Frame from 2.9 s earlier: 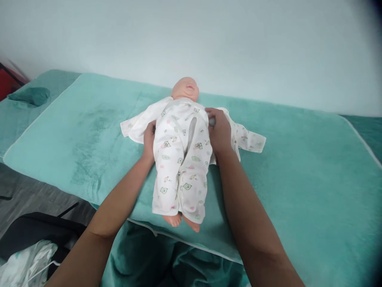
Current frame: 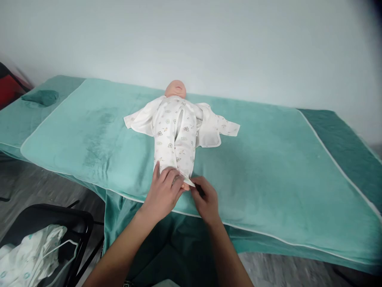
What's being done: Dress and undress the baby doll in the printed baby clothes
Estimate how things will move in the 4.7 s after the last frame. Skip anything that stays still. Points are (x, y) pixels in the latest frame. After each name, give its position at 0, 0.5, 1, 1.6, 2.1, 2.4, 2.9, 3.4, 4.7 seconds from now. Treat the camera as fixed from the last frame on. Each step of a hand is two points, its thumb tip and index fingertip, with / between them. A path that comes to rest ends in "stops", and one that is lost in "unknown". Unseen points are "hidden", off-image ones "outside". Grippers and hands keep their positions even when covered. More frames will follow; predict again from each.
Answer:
white printed baby pants: (175, 143) (176, 149) (168, 164) stops
white printed baby shirt: (177, 109) (177, 109) (177, 111) (176, 110) (176, 111) (175, 111) (174, 113) (175, 114) (175, 120)
left hand: (185, 187)/(184, 180) (181, 196)/(185, 197) (152, 139)/(156, 133) (162, 145)/(165, 143) (160, 142)/(161, 140) (154, 138)/(156, 140) (151, 142)/(152, 150) (140, 143)/(147, 143) (139, 141)/(145, 139)
right hand: (191, 185)/(188, 184) (198, 195)/(192, 193) (196, 144)/(189, 143) (184, 145)/(179, 139) (182, 151)/(179, 152) (183, 150)/(184, 156) (202, 152)/(193, 152) (207, 143)/(213, 142) (192, 151)/(191, 153)

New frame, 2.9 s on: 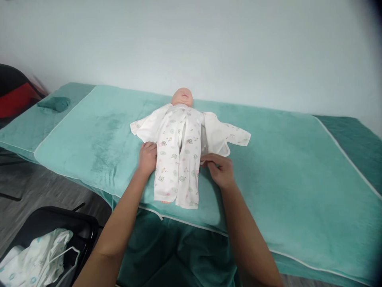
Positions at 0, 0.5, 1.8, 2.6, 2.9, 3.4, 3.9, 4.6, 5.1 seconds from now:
white printed baby shirt: (182, 119) (181, 120) (177, 127) (177, 127) (177, 127) (179, 127) (178, 126) (182, 130) (182, 129)
left hand: (158, 149)/(160, 156) (148, 150)/(154, 150) (147, 147)/(152, 146) (142, 133)/(130, 130) (158, 126)/(157, 121) (169, 147)/(173, 140) (167, 132)/(170, 136) (180, 103)/(180, 106) (181, 104)/(183, 104)
right hand: (211, 161)/(202, 161) (217, 151)/(223, 150) (202, 160)/(201, 162) (187, 118)/(188, 117) (189, 117)/(188, 117) (185, 112)/(188, 116) (188, 106)/(191, 111) (187, 103)/(187, 106) (187, 102)/(188, 106)

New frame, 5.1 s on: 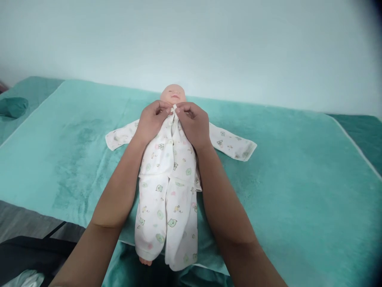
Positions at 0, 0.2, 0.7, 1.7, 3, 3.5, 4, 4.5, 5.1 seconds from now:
left hand: (169, 110)/(172, 110) (169, 111)/(172, 109) (169, 108)/(170, 112) (167, 113)/(171, 108) (162, 118)/(168, 117) (168, 123)/(168, 126) (171, 122)/(168, 130) (169, 126)/(170, 129) (167, 126)/(172, 122)
right hand: (177, 108)/(178, 114) (177, 108)/(178, 114) (177, 109)/(177, 114) (176, 115)/(174, 116) (177, 118)/(174, 120) (175, 126)/(175, 129) (173, 130)/(174, 126) (175, 127)/(174, 125) (178, 125)/(182, 131)

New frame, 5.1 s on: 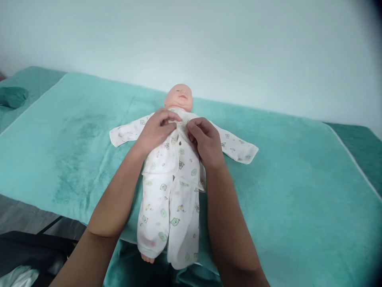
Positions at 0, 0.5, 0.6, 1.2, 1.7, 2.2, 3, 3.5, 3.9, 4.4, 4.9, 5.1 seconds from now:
white printed baby shirt: (177, 144) (177, 145) (177, 145) (176, 146) (177, 145) (178, 145) (175, 145) (174, 145) (175, 146) (176, 146) (176, 152) (174, 154)
left hand: (174, 125)/(180, 121) (178, 138)/(174, 142) (178, 143)/(176, 144) (178, 143)/(174, 148) (180, 143)/(173, 147) (180, 145)/(174, 148) (174, 146)/(171, 149) (173, 147)/(171, 148) (175, 143)/(175, 143) (175, 129)/(174, 133) (141, 177)/(146, 175) (139, 179)/(145, 177)
right hand: (187, 124)/(189, 131) (180, 142)/(190, 150) (183, 141)/(190, 148) (182, 142)/(187, 148) (180, 144)/(182, 144) (178, 149)/(181, 144) (176, 149)/(182, 149) (177, 148)/(181, 149) (177, 147)/(182, 148) (179, 141)/(185, 141) (179, 186)/(183, 174) (185, 182)/(182, 178)

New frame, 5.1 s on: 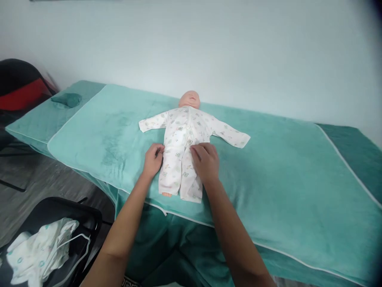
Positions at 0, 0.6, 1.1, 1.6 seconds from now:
left hand: (160, 152)/(165, 150) (149, 134)/(149, 125) (137, 127)/(141, 121) (146, 161)/(149, 156)
right hand: (194, 149)/(192, 148) (222, 139)/(224, 134) (247, 144)/(247, 138) (213, 173)/(213, 171)

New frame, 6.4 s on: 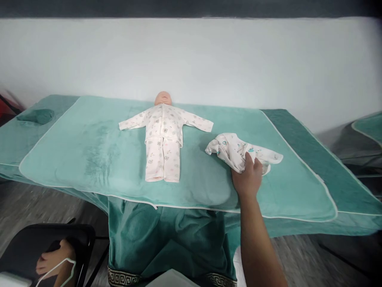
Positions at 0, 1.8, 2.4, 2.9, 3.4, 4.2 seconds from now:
right hand: (233, 165)/(246, 153) (224, 181)/(239, 170) (162, 106)/(166, 106) (172, 106)/(173, 105) (164, 115)/(167, 117) (167, 120)/(166, 121)

